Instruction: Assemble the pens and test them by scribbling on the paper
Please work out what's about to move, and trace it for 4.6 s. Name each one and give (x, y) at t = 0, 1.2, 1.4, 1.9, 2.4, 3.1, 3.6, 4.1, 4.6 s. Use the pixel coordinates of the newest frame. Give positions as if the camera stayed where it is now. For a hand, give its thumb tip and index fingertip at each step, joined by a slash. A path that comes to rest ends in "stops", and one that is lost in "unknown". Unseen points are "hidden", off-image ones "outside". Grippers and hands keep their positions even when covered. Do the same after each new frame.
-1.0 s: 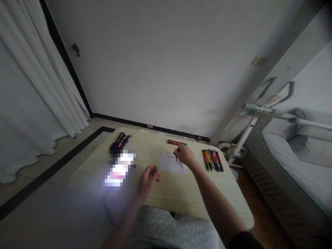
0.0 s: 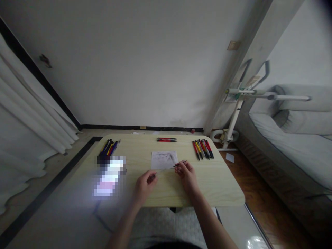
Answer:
dark pen barrel: (152, 176) (151, 178) (150, 179) (151, 179) (151, 178) (151, 177) (149, 173) stops
thin pen refill: (174, 161) (164, 172) (163, 173) (161, 173) (157, 175) (158, 167) (152, 167) stops
left hand: (157, 179)/(157, 175) (157, 179)/(158, 175) (157, 179)/(158, 175) (156, 178)/(159, 174) (156, 178)/(159, 174) (154, 177)/(157, 171) (150, 174)/(152, 175) stops
right hand: (181, 164)/(182, 166) (171, 170)/(170, 172) (170, 170)/(169, 173) (168, 170)/(166, 172) (160, 172)/(160, 176) (156, 174)/(155, 169) (172, 161)/(170, 159) (169, 156)/(169, 157) (167, 156)/(167, 157)

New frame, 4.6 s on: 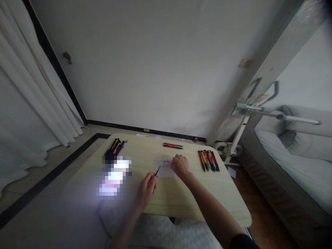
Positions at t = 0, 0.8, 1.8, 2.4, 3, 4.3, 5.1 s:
right hand: (174, 163)/(174, 163) (177, 181)/(174, 180) (181, 182)/(178, 180) (181, 180)/(180, 179) (188, 180)/(187, 181) (189, 180)/(188, 180) (188, 180)/(187, 177)

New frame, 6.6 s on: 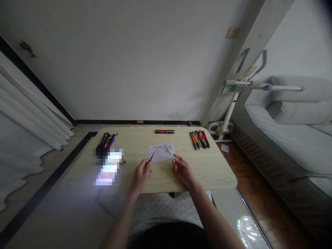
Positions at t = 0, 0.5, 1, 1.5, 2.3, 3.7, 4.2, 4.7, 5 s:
dark pen barrel: (150, 160) (150, 161) (150, 161) (150, 160) (151, 162) (155, 170) stops
thin pen refill: (153, 155) (152, 155) (153, 155) (153, 155) (154, 157) (163, 166) stops
left hand: (152, 164)/(152, 165) (151, 164)/(152, 165) (151, 164)/(152, 165) (152, 164)/(153, 165) (153, 165)/(154, 165) (159, 172)/(160, 169) stops
right hand: (176, 161)/(176, 156) (175, 161)/(174, 159) (176, 161)/(175, 159) (175, 161)/(175, 159) (175, 161)/(176, 159) (171, 163)/(170, 162) (171, 163)/(170, 162) (169, 164)/(168, 163) (169, 165)/(168, 164)

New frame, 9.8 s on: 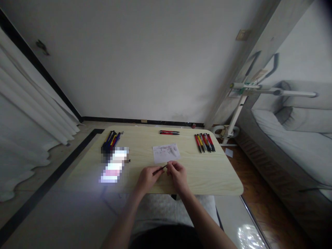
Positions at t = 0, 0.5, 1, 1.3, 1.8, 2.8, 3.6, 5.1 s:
dark pen barrel: (159, 169) (159, 169) (159, 169) (159, 169) (158, 166) (149, 159) (151, 159) (152, 160)
thin pen refill: (165, 167) (165, 166) (165, 166) (164, 166) (163, 160) (150, 152) (152, 153) (153, 154)
left hand: (163, 171)/(165, 169) (162, 170)/(165, 170) (162, 170)/(164, 170) (162, 170)/(164, 169) (161, 168)/(162, 169) (152, 162)/(154, 164) (154, 163)/(155, 165) (155, 163)/(156, 166)
right hand: (169, 165)/(168, 166) (167, 164)/(166, 166) (167, 164)/(167, 166) (168, 164)/(167, 164) (174, 165)/(173, 166) (167, 178)/(165, 173) (163, 182)/(162, 179) (163, 199)/(159, 185)

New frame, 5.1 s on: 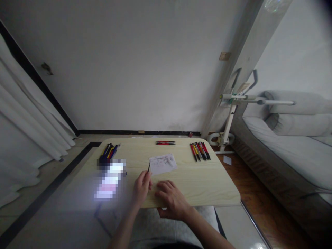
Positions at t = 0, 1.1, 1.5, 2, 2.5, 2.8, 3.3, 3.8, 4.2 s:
dark pen barrel: (148, 171) (149, 171) (149, 171) (150, 171) (152, 173) (155, 175) (156, 176) (158, 179) (158, 178)
thin pen refill: (149, 165) (150, 165) (151, 165) (152, 165) (156, 166) (159, 169) (160, 170) (163, 173) (164, 174)
left hand: (151, 174)/(152, 178) (151, 174)/(152, 178) (152, 175)/(153, 178) (152, 175)/(153, 177) (155, 177)/(154, 178) (157, 178)/(157, 179) (157, 179)/(159, 177) (159, 181)/(161, 179) (159, 182)/(161, 179)
right hand: (160, 212)/(156, 197) (165, 193)/(163, 189) (172, 166)/(173, 163) (174, 167)/(173, 167) (175, 173)/(174, 172) (175, 172)/(174, 171) (176, 171)/(175, 171) (181, 169)/(178, 169) (182, 168)/(179, 169)

